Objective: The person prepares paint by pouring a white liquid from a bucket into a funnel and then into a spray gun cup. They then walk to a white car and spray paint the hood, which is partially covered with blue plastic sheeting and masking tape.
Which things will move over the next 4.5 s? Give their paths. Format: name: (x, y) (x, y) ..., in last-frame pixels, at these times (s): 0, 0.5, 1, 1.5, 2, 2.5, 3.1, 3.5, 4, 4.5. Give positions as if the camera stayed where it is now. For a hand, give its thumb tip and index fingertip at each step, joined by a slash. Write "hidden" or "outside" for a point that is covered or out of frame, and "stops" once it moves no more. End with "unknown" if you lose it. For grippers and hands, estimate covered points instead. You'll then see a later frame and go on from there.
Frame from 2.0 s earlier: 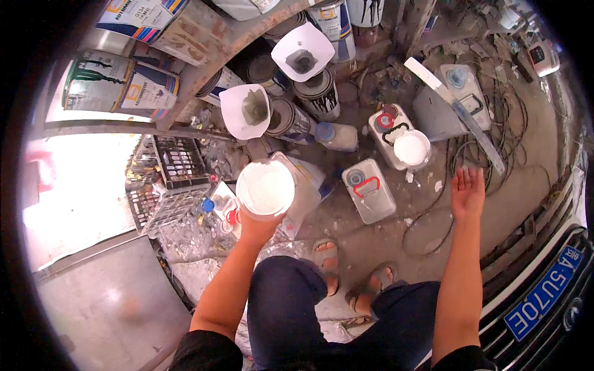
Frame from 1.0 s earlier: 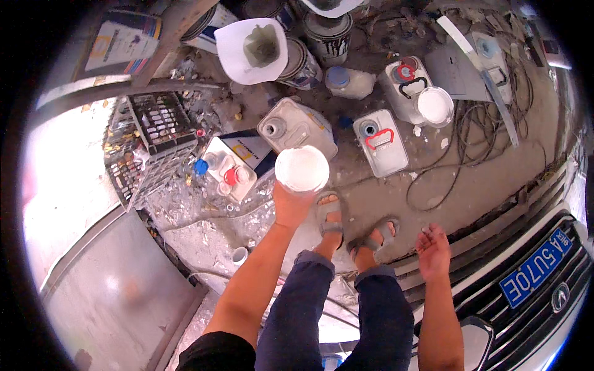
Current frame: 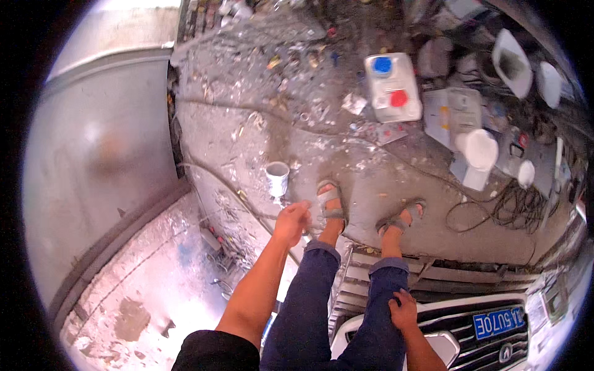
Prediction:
spray gun with metal cup: (278, 181) (287, 183) (279, 185) (151, 240) (121, 296) (153, 274) (177, 309) outside outside outside
left hand: (303, 201)/(310, 207) (303, 213)/(296, 210) (294, 213)/(290, 210) (191, 261)/(188, 254) (169, 328)/(161, 324) (233, 335)/(234, 330) outside/(295, 351) outside outside outside
right hand: (391, 303)/(395, 294) (392, 303)/(397, 295) (396, 305)/(401, 297) (410, 294)/(414, 285) (451, 303)/(453, 293) (456, 340)/(454, 334) (561, 319)/(563, 310) unknown

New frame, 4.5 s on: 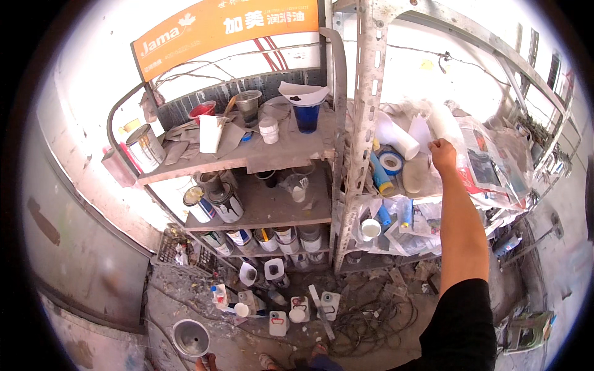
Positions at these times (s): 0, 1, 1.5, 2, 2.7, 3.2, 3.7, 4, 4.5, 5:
spray gun with metal cup: (192, 340) (189, 344) (166, 338) (147, 334) (131, 309) (124, 316) (121, 312) (125, 314) (121, 313) (127, 310)
clean white paper funnel: (420, 132) outside outside outside (149, 335) (134, 343) (137, 346) (143, 349) (145, 342) (146, 338)
left hand: (213, 356)/(210, 357) (209, 356)/(207, 359) (186, 353)/(185, 354) (167, 349)/(166, 348) (150, 341)/(147, 334) (139, 342)/(136, 333) (138, 341)/(138, 338) (142, 341)/(142, 339) (142, 335)/(143, 335) (142, 334)/(144, 333)
right hand: (431, 143)/(434, 145) (317, 354)/(313, 352) outside (219, 365)/(221, 368) (160, 342)/(163, 341) (130, 332)/(128, 323) (135, 338)/(140, 337) (151, 343)/(157, 343) (151, 345)/(156, 345) (145, 343)/(154, 340)

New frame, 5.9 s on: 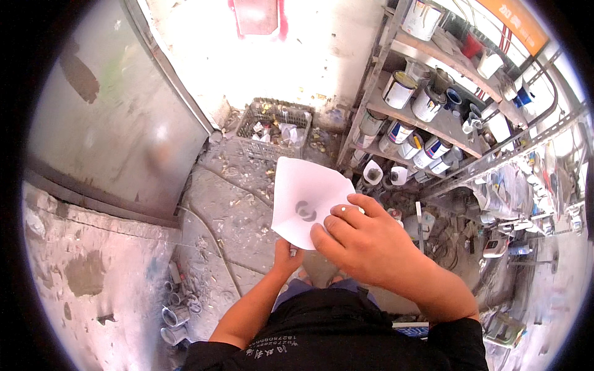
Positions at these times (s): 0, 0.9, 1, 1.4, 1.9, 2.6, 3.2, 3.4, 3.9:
plastic paint cup with round rim: (397, 226) (397, 226) (397, 226) (397, 226) (397, 226) (397, 226) (397, 227) (397, 226) (386, 212)
spray gun with metal cup: (293, 249) (303, 210) (307, 204) (316, 205) (325, 209) (319, 207) (320, 210) (320, 213) (320, 220)
clean white paper funnel: (308, 202) (274, 199) (279, 191) (293, 193) (305, 195) (300, 193) (301, 194) (310, 197) (339, 207)
left hand: (303, 243)/(303, 231) (310, 223)/(309, 224) (317, 219)/(315, 220) (321, 216)/(319, 218) (323, 220)/(320, 220) (318, 217)/(316, 220) (315, 218)/(314, 217) (315, 220)/(314, 219) (325, 223)/(323, 221)
right hand: (337, 249)/(324, 231) (400, 257)/(402, 247) (399, 253)/(400, 243) (389, 251)/(388, 243) (386, 248)/(386, 246) (393, 232)/(392, 233) (395, 235)/(395, 235) (397, 235)/(397, 234) (395, 223)/(393, 223)

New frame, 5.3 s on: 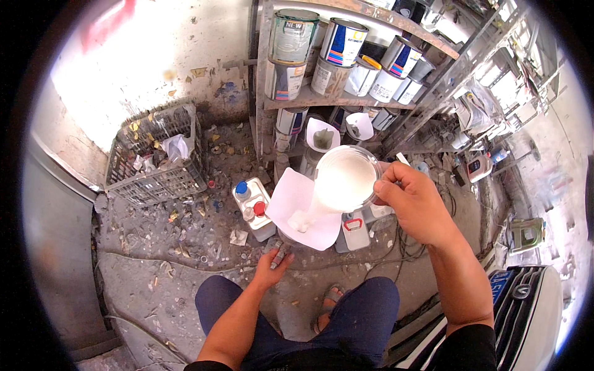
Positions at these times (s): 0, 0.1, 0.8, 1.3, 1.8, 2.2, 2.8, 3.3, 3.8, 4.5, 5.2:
plastic paint cup with round rim: (347, 178) (344, 176) (330, 177) (320, 178) (314, 172) (313, 168) (311, 164) (309, 164) (308, 162) (303, 162) (308, 165)
right hand: (378, 185)/(384, 194) (377, 184)/(384, 191) (369, 184)/(377, 189) (363, 184)/(369, 183) (356, 184)/(363, 182) (352, 189)/(361, 190) (352, 210)/(358, 210) (351, 217)/(361, 218) stops

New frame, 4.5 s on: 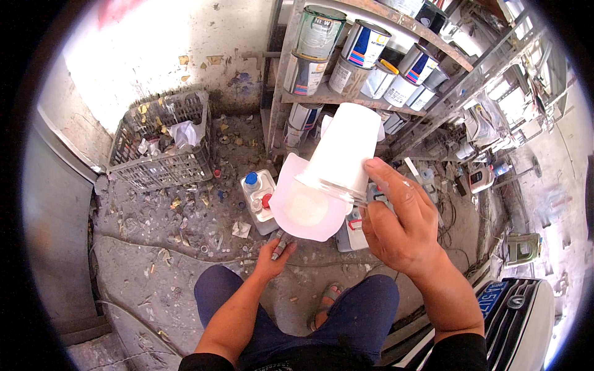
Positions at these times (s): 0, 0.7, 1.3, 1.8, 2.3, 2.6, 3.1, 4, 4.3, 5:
plastic paint cup with round rim: (342, 152) (346, 156) (347, 155) (348, 157) (352, 153) (346, 158) (355, 170) (416, 185) (401, 202) (391, 204)
clean white paper funnel: (307, 202) (308, 203) (309, 203) (309, 203) (309, 201) (310, 202) (308, 203) (270, 215) (243, 232) (243, 226)
left hand: (292, 247)/(289, 248) (293, 247)/(290, 247) (293, 247)/(291, 247) (293, 247)/(291, 248) (292, 247)/(290, 246) (293, 247)/(291, 247) (294, 247)/(290, 249) (279, 254)/(276, 253) (274, 253)/(272, 255) (268, 254)/(265, 251)
right hand: (371, 210)/(382, 210) (372, 212)/(384, 212) (372, 212)/(383, 211) (373, 213)/(383, 210) (376, 211)/(386, 210) (374, 211)/(383, 210) (382, 189)/(388, 192) (427, 199)/(422, 199) (404, 214)/(403, 215) (380, 225)/(376, 229)

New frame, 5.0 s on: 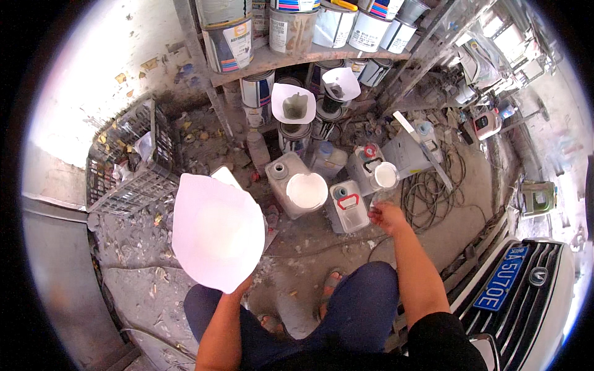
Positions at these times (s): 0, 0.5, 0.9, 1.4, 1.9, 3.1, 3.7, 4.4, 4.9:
plastic paint cup with dented rim: (306, 191) (306, 191) (306, 191) (306, 191) (310, 189) (258, 166) (239, 175) (223, 176) (214, 177)
spray gun with metal cup: (250, 248) (243, 256) (242, 251) (242, 253) (245, 251) (259, 241) (262, 241) stops
clean white paper funnel: (218, 232) (231, 202) (233, 197) (233, 198) (240, 197) (273, 186) stops
left hand: (251, 257)/(248, 253) (254, 247)/(247, 241) (255, 245)/(248, 240) (252, 247)/(238, 241) (255, 246)/(251, 242) (270, 245)/(269, 242) stops
right hand: (376, 199)/(373, 204) (345, 218)/(330, 215) (317, 223)/(317, 230) (305, 205)/(301, 208) (318, 203)/(318, 201) (308, 181)/(322, 188) (298, 196)/(313, 198) (282, 211)/(299, 210) (285, 228)/(295, 228)

